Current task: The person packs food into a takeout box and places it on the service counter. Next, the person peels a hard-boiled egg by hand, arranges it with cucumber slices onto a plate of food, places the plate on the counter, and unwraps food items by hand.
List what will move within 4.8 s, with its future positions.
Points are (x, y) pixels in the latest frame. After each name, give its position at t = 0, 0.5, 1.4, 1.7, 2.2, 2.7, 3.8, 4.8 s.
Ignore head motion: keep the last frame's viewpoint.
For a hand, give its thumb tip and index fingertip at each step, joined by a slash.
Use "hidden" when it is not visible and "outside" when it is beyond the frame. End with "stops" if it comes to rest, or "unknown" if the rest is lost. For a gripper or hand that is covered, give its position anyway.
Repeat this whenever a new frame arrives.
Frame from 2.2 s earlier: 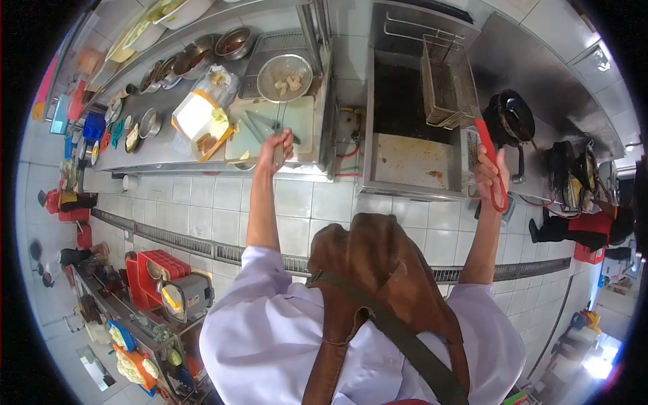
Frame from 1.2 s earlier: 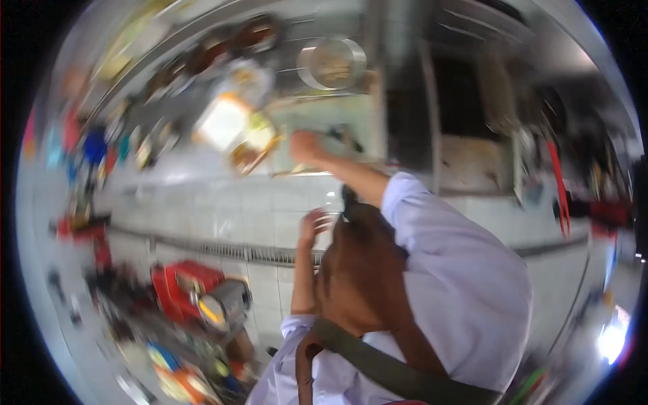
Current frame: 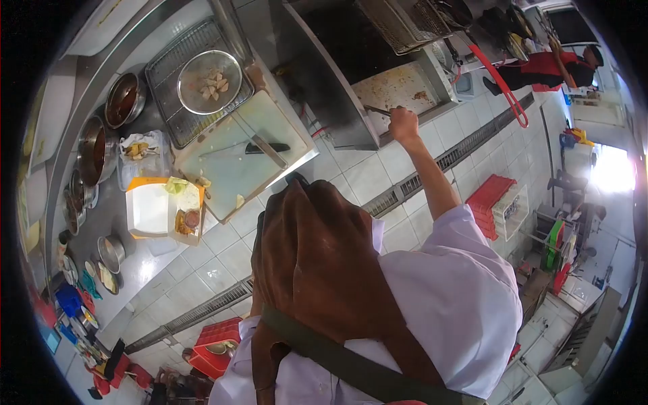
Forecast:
metal tongs: (379, 111) (245, 128) (196, 120) (220, 99) (216, 93) (223, 91) (221, 98) (187, 163)
left hand: (269, 260)/(272, 259) (222, 270)/(219, 269) (160, 246)/(157, 244) (254, 161)/(267, 158) (271, 150)/(281, 144) (264, 168)/(271, 162) (165, 228)/(161, 222) (163, 246)/(157, 240)
right hand: (395, 123)/(393, 118) (265, 129)/(259, 123) (202, 131)/(202, 123) (231, 104)/(231, 96) (225, 103)/(228, 100) (233, 104)/(225, 92) (232, 111)/(234, 100) (194, 164)/(185, 155)

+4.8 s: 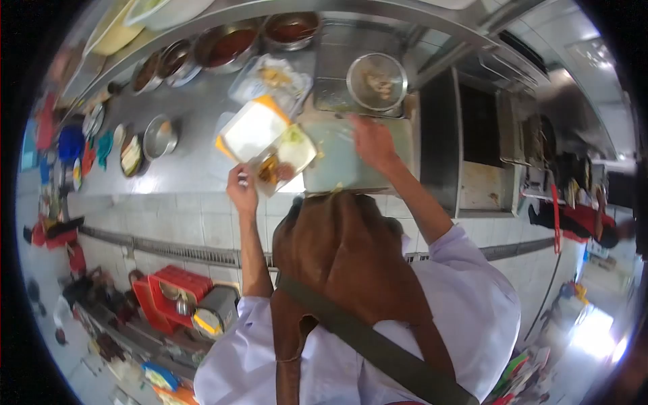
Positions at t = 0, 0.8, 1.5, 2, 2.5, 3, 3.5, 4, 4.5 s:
metal tongs: (344, 130) (395, 98) (377, 101) (269, 153) (395, 105) (378, 98) (383, 96) (270, 155) (346, 104)
left hand: (248, 175)/(246, 165) (292, 147)/(293, 138) (248, 167)/(247, 160) (249, 174)/(247, 163) (243, 186)/(240, 175) (241, 181)/(238, 171) (241, 189)/(237, 179) (243, 184)/(237, 170) (246, 181)/(243, 169)
right hand: (353, 136)/(350, 123) (394, 111)/(395, 114) (382, 114)/(382, 102) (288, 153)/(286, 150) (397, 120)/(405, 115) (378, 108)/(383, 106) (387, 110)/(389, 99) (293, 154)/(282, 147) (355, 121)/(352, 105)

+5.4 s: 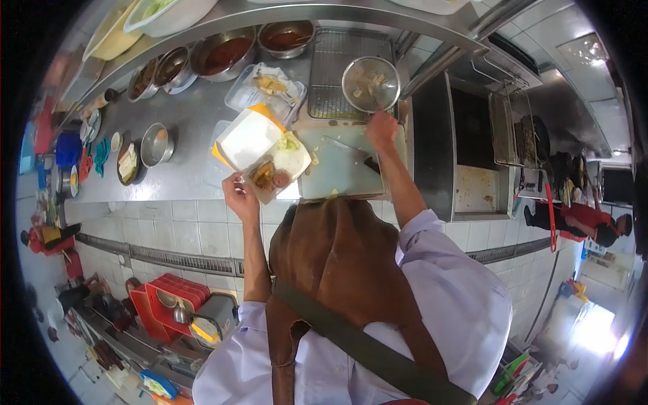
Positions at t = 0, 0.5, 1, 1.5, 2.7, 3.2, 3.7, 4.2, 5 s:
metal tongs: (378, 103) (273, 161) (378, 101) (382, 92) (373, 93) (269, 159) (380, 105) (286, 140) (374, 96)
left hand: (243, 184)/(240, 173) (242, 188)/(236, 174) (249, 182)/(243, 174) (387, 171)/(391, 177) (389, 175)/(392, 175) (370, 185)/(377, 184) (384, 185)/(388, 177) (379, 185)/(381, 183) (376, 187)/(383, 179)
right hand: (378, 116)/(381, 110) (292, 160)/(281, 153) (383, 113)/(383, 101) (378, 104)/(388, 104) (381, 111)/(380, 101) (290, 157)/(278, 150) (389, 119)/(391, 112) (311, 144)/(297, 137) (392, 111)/(383, 98)

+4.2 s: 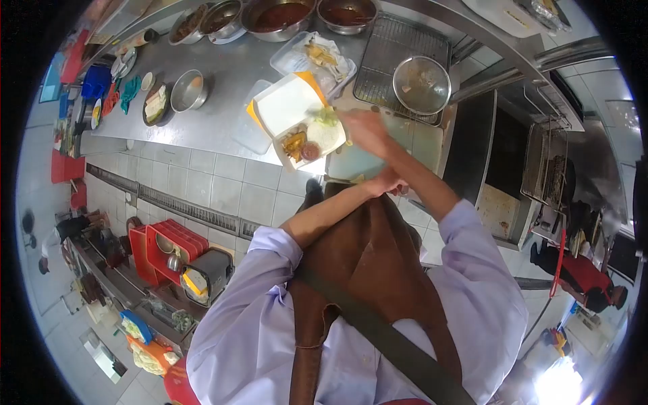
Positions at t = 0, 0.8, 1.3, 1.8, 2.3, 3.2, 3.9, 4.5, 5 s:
round metal mesh strainer with handle: (421, 86) (421, 89) (420, 88) (421, 89) (422, 89) (420, 87) (420, 87) (423, 64) (423, 66)
metal tongs: (327, 114) (424, 94) (342, 118) (343, 106) (432, 90) (323, 118) (371, 90) (298, 132) (401, 94)
left hand: (408, 182)/(410, 181) (405, 183)/(413, 177) (405, 182)/(411, 178) (404, 181)/(409, 177) (402, 181)/(411, 175) (403, 179)/(407, 179) (399, 178)/(408, 173) (394, 174)/(397, 153) (274, 173)/(266, 161)
right hand: (351, 125)/(338, 113) (438, 113)/(431, 97) (363, 126)/(353, 113) (364, 120)/(355, 107) (442, 108)/(441, 97) (351, 128)/(340, 117) (381, 102)/(385, 96) (323, 138)/(310, 129) (412, 108)/(417, 94)

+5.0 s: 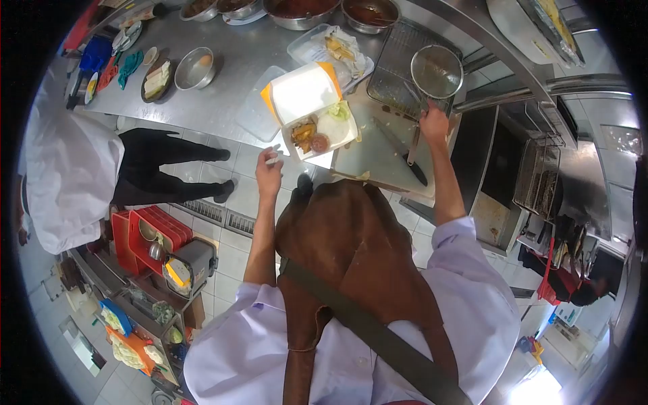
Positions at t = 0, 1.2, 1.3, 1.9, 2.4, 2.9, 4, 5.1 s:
white and orange takeout box: (309, 110) (289, 139) (287, 152) (275, 202) (211, 258) (220, 348) outside outside
left hand: (282, 162)/(275, 149) (270, 179)/(284, 157) (272, 191)/(285, 166) (278, 239)/(282, 219) (232, 283)/(223, 267) (243, 353)/(228, 347) outside outside
right hand: (423, 112)/(429, 99) (356, 139)/(348, 134) (353, 150)/(346, 145) (324, 162)/(319, 169) (209, 206)/(211, 215) (205, 331)/(204, 332) outside outside

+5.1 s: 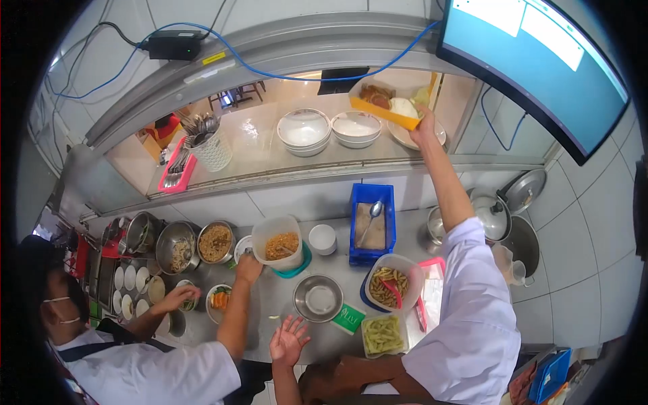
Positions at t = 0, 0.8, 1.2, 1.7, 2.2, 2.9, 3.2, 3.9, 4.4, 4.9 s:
white and orange takeout box: (395, 98) (348, 96) (350, 99) hidden hidden hidden hidden hidden hidden hidden
left hand: (277, 327)/(291, 316) (285, 315)/(297, 305) (283, 321)/(295, 309) (292, 362)/(295, 344) outside unknown
right hand: (416, 102)/(408, 97) (363, 84)/(358, 85) (365, 85)/(365, 88) (275, 290)/(279, 264) outside unknown

